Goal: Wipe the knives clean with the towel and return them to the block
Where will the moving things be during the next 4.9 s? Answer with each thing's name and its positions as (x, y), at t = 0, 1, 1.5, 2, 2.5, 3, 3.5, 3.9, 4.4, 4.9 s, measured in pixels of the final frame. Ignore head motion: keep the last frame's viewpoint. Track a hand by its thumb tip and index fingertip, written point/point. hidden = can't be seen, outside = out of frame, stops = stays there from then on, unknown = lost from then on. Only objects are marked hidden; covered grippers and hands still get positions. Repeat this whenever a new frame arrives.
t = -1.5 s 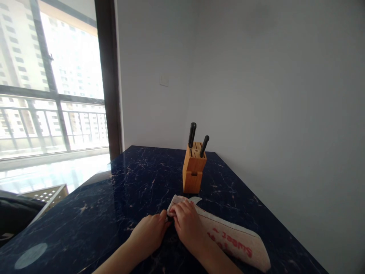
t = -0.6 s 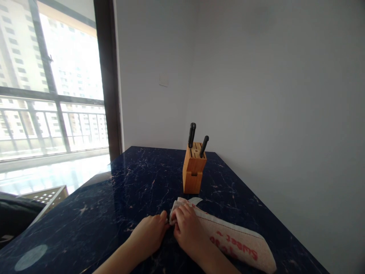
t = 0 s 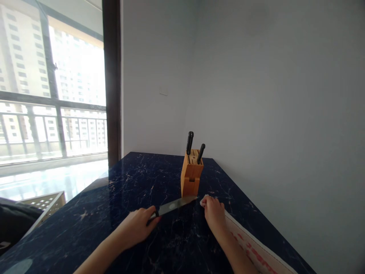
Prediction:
large kitchen knife with black and silver handle: (169, 206) (151, 205) (153, 206) (156, 212) (156, 214) (157, 214) (156, 214) (155, 213) (155, 209) (166, 196)
white towel with red lettering: (250, 245) (244, 238) (251, 243) (220, 229) (222, 231) (228, 233) (228, 234) (227, 233) (242, 236) (243, 236)
right hand: (209, 205)/(203, 205) (182, 210)/(181, 209) (204, 206)/(202, 203) (185, 212)/(178, 210) (183, 224)/(175, 220) (189, 224)/(183, 218) (190, 224)/(183, 218) (190, 225)/(183, 219) (198, 216)/(190, 205) (183, 207)/(179, 213)

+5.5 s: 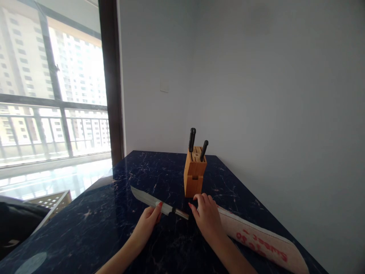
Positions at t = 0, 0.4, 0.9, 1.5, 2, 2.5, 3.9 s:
large kitchen knife with black and silver handle: (160, 205) (164, 208) (163, 208) (162, 207) (161, 205) (151, 198) (253, 152)
white towel with red lettering: (251, 237) (242, 233) (224, 228) (236, 230) (242, 231) (240, 230) (209, 221)
left hand: (163, 202)/(158, 219) (169, 206)/(162, 222) (170, 206)/(162, 223) (169, 205)/(161, 223) (166, 203)/(160, 220) (153, 196)/(150, 211) (172, 211)/(170, 237)
right hand: (192, 205)/(193, 202) (195, 203)/(192, 206) (185, 217)/(177, 215) (193, 214)/(188, 209) (198, 213)/(193, 209) (197, 216)/(191, 212) (268, 143)/(262, 143)

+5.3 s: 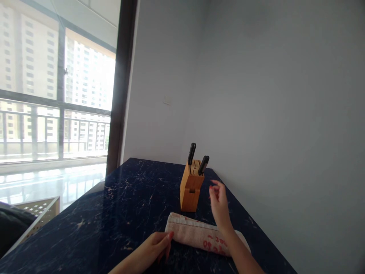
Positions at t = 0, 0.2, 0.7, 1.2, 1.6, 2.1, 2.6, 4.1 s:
large kitchen knife with black and silver handle: (204, 162) (204, 162) (204, 162) (204, 162) (204, 162) (204, 162) (204, 162) (223, 165)
white towel with red lettering: (205, 236) (205, 236) (210, 236) (212, 229) (208, 228) (192, 229) (194, 227) (198, 227)
wooden knife block with knives: (191, 188) (191, 188) (191, 188) (191, 188) (191, 188) (191, 188) (191, 188) (208, 186)
left hand: (173, 231)/(168, 257) (173, 231)/(174, 245) (175, 245)/(183, 225) (177, 255)/(185, 234) (176, 260)/(185, 238) (175, 244)/(178, 239) (176, 247)/(180, 236) (175, 244)/(180, 242)
right hand: (212, 187)/(212, 180) (216, 205)/(214, 200) (240, 241)/(243, 242) (236, 209)/(239, 207) (188, 212)/(185, 207) (203, 222)/(195, 214) (193, 238)/(185, 221) (206, 189)/(223, 180)

